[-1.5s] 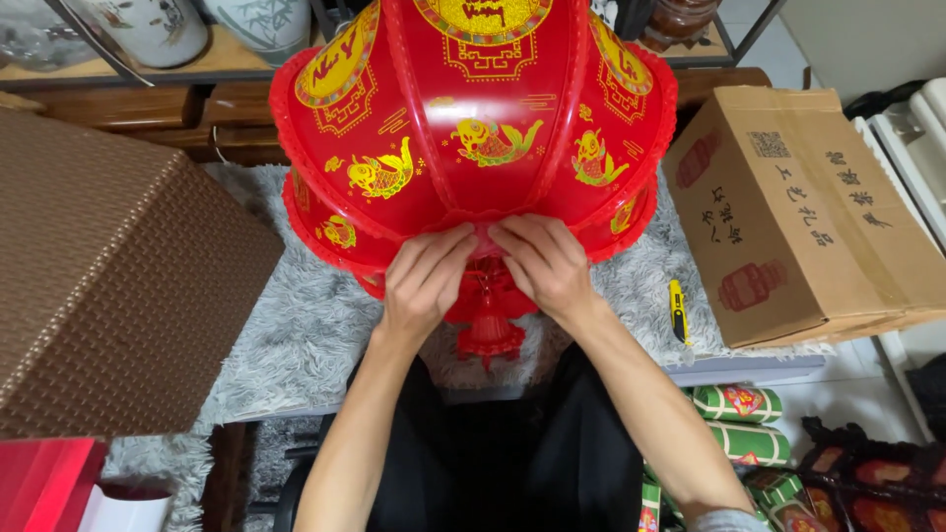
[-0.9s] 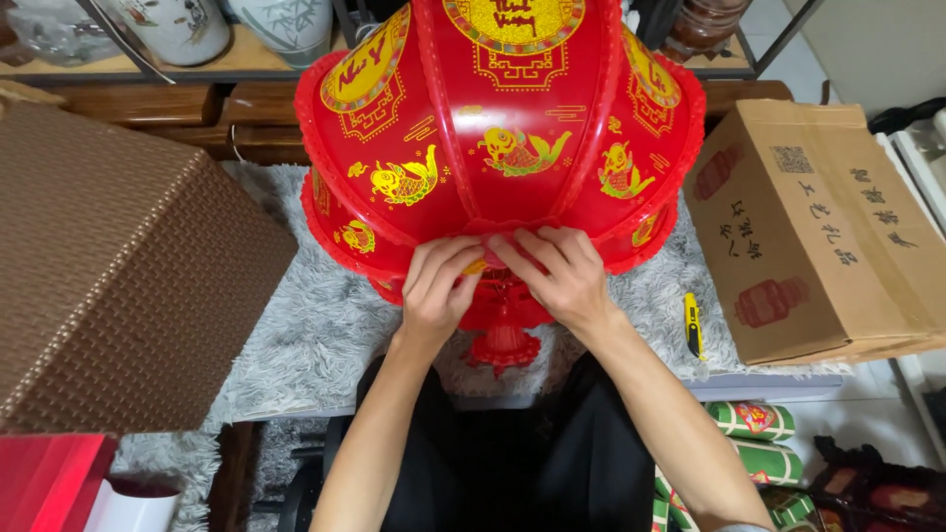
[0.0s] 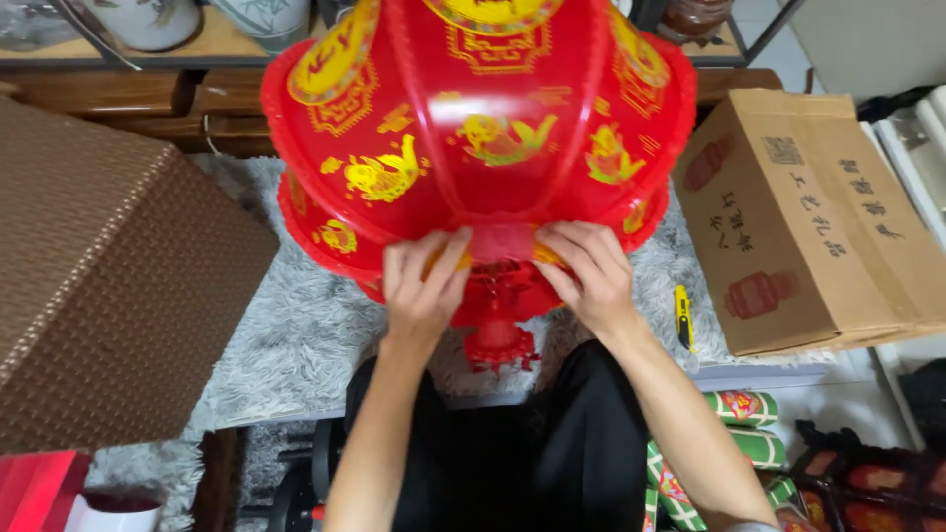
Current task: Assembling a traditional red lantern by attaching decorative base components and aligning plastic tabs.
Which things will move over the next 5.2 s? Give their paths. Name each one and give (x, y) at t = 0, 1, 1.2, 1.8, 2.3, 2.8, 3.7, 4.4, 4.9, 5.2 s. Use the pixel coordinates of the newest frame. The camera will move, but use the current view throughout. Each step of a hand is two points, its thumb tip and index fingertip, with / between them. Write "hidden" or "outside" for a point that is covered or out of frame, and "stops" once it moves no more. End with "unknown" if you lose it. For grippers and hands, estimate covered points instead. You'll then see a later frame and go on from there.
red lantern with gold fish decorations: (477, 155) (511, 144) (512, 133) (490, 129) (441, 137) stops
left hand: (464, 250)/(470, 233) (458, 258)/(461, 239) (461, 239)/(469, 220) (469, 225)/(479, 204) (461, 237)/(445, 219) (444, 248)/(445, 218) (456, 256)/(446, 238) (443, 248)/(437, 229) (453, 245)/(441, 227) (452, 253)/(446, 229)
right hand: (535, 254)/(538, 234) (562, 231)/(548, 214) (574, 215)/(563, 199) (563, 237)/(566, 218) (493, 229)/(502, 205) (483, 233)/(500, 206) (477, 237)/(486, 210) (499, 239)/(505, 210) (479, 243)/(480, 223) (481, 241)/(484, 218)

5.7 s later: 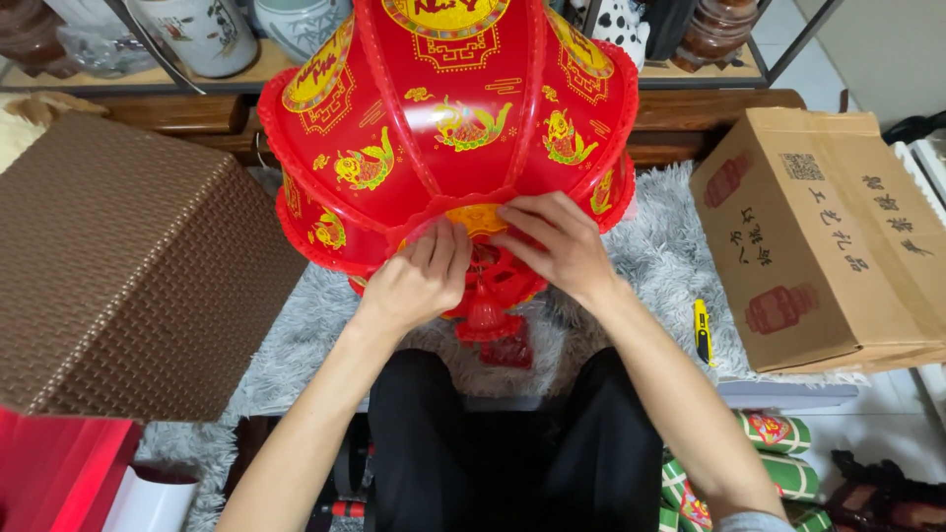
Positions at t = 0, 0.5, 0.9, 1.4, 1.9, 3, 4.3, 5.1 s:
red lantern with gold fish decorations: (451, 148) (457, 150) (454, 149) (450, 147) (451, 149) (468, 154) (472, 127) (480, 125)
left hand: (457, 253)/(460, 231) (454, 245)/(458, 216) (459, 241)/(455, 206) (458, 243)/(455, 209) (459, 240)/(456, 213) (505, 244)/(497, 217) (458, 201)/(486, 189) (459, 193)/(472, 178)
right hand: (496, 233)/(499, 210) (488, 240)/(499, 217) (490, 228)/(495, 213) (489, 230)/(499, 216) (490, 230)/(497, 217) (506, 238)/(511, 226) (521, 197)/(507, 185) (531, 196)/(532, 181)

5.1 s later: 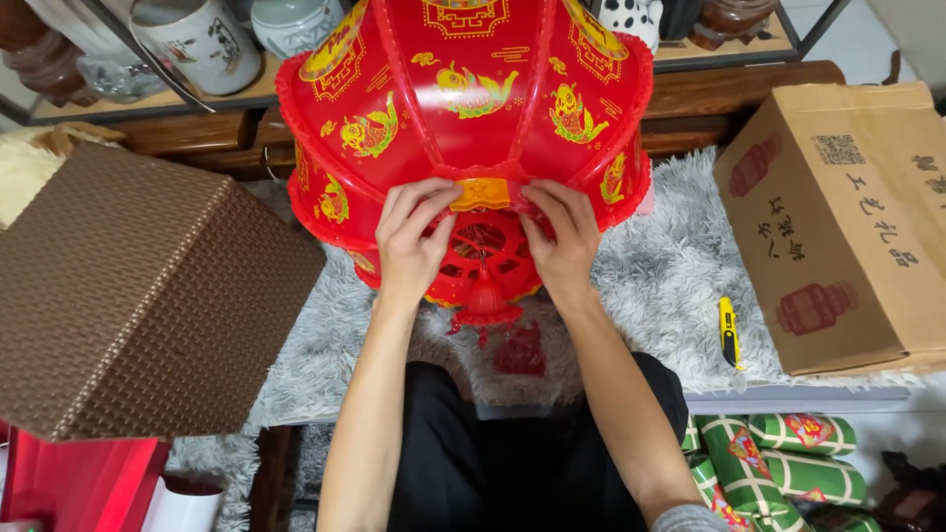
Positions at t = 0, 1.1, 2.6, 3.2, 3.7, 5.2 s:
red lantern with gold fish decorations: (467, 133) (444, 168) (427, 165) (422, 154) (421, 164) (432, 186)
left hand: (450, 205)/(460, 190) (438, 209)/(453, 189) (456, 220)/(462, 203) (447, 236)/(466, 210) (466, 233)/(467, 214) (460, 261)/(476, 240)
right hand: (528, 203)/(527, 188) (532, 310)/(524, 309) (566, 263)/(546, 245) (482, 229)/(473, 199) (475, 234)/(474, 216) (528, 233)/(530, 225)

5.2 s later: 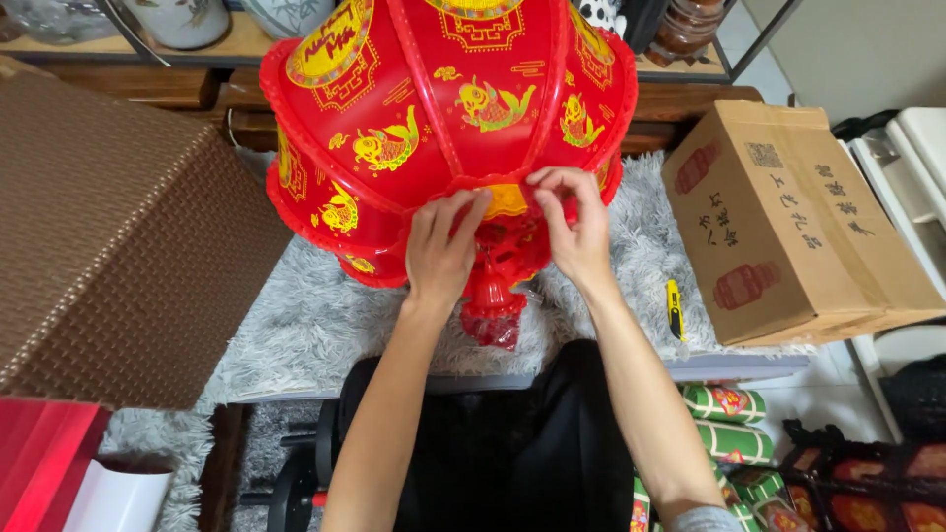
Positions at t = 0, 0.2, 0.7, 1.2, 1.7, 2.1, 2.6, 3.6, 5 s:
red lantern with gold fish decorations: (449, 142) (479, 130) (459, 144) (469, 134) (440, 138) (433, 141) (437, 145) (435, 144) (457, 133)
left hand: (467, 219)/(486, 197) (477, 208)/(506, 192) (463, 230)/(475, 217) (501, 226)/(513, 215) (473, 223)/(482, 209) (482, 226)/(476, 208) (486, 228)/(478, 213) (492, 231)/(486, 214) (480, 220)/(473, 203)
right hand: (537, 191)/(540, 183) (555, 195)/(555, 190) (512, 218)/(514, 215) (572, 232)/(573, 226) (519, 232)/(520, 222) (504, 220)/(503, 213) (502, 222)/(502, 216) (513, 220)/(511, 217) (528, 221)/(529, 217)

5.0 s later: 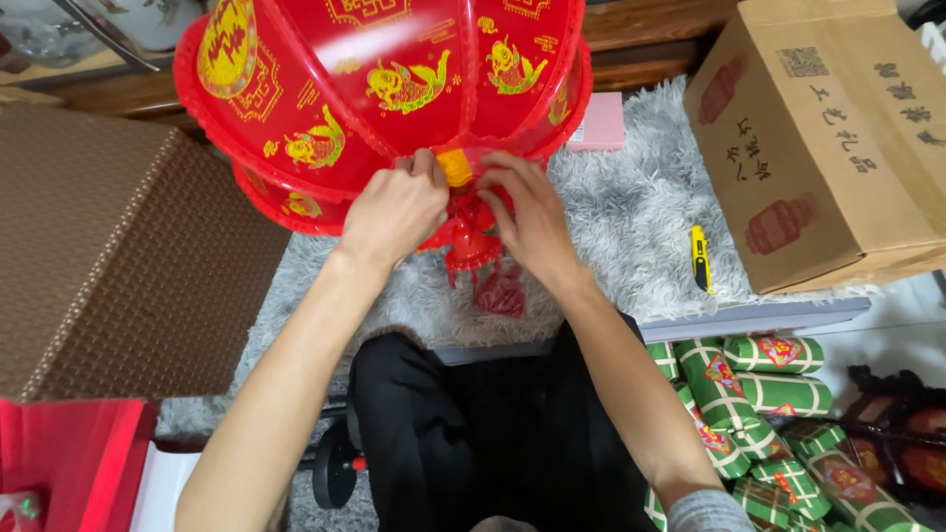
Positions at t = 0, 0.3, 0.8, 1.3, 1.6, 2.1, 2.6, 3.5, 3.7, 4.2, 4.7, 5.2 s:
red lantern with gold fish decorations: (389, 100) (388, 96) (377, 93) (377, 83) (374, 89) (358, 101) (360, 100) (356, 103) (352, 103) (355, 105) (357, 98) (358, 88)
left hand: (437, 191)/(427, 174) (429, 189)/(437, 157) (407, 186)/(414, 150) (415, 180)/(422, 140) (409, 185)/(420, 145) (408, 186)/(425, 148) (412, 190)/(429, 150) (418, 189)/(429, 151) (420, 199)/(419, 150) (426, 188)/(418, 146) (420, 177)/(405, 133) (415, 167)/(408, 146)
right hand: (481, 188)/(481, 183) (481, 187)/(479, 183) (464, 180)/(462, 177) (460, 173)/(460, 170) (455, 172)/(454, 168) (434, 171)/(439, 175) (439, 175)/(429, 161) (439, 177)/(429, 153) (447, 175)/(439, 162) (437, 174)/(433, 171) (447, 179)/(442, 170) (425, 163)/(417, 153)

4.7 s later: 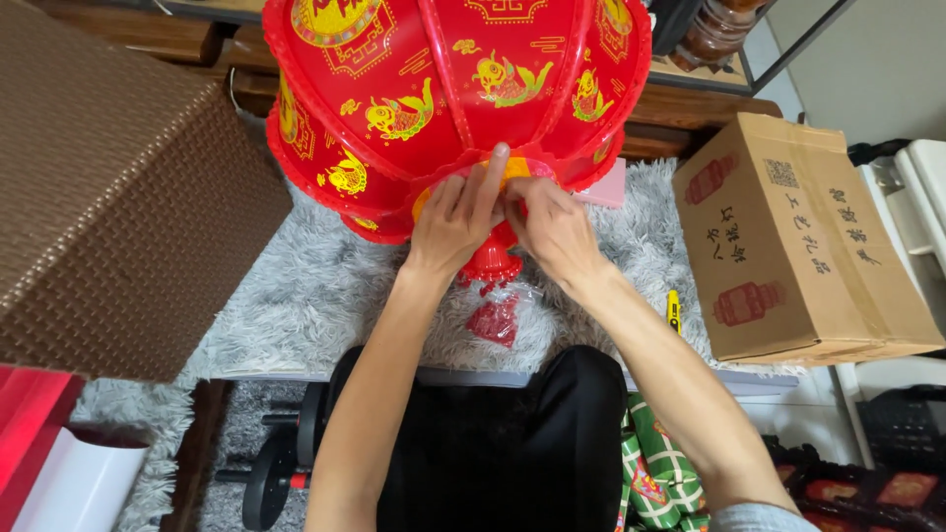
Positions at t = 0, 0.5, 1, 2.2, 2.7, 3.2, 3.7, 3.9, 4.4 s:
red lantern with gold fish decorations: (455, 106) (460, 97) (460, 105) (456, 118) (457, 113) (455, 109) (459, 101) (462, 100) (481, 97)
left hand: (499, 195)/(505, 152) (487, 184)/(490, 163) (494, 195)/(493, 166) (502, 203)/(495, 174) (503, 202)/(496, 175) (500, 197)/(493, 173) (500, 197)/(492, 173) (501, 200)/(491, 179) (492, 189)/(478, 170)
right hand: (511, 202)/(510, 192) (504, 183)/(501, 172) (518, 193)/(517, 187) (522, 200)/(519, 198) (531, 201)/(520, 193) (530, 199)/(522, 193) (523, 195)/(520, 190) (521, 199)/(519, 196) (545, 201)/(546, 198)

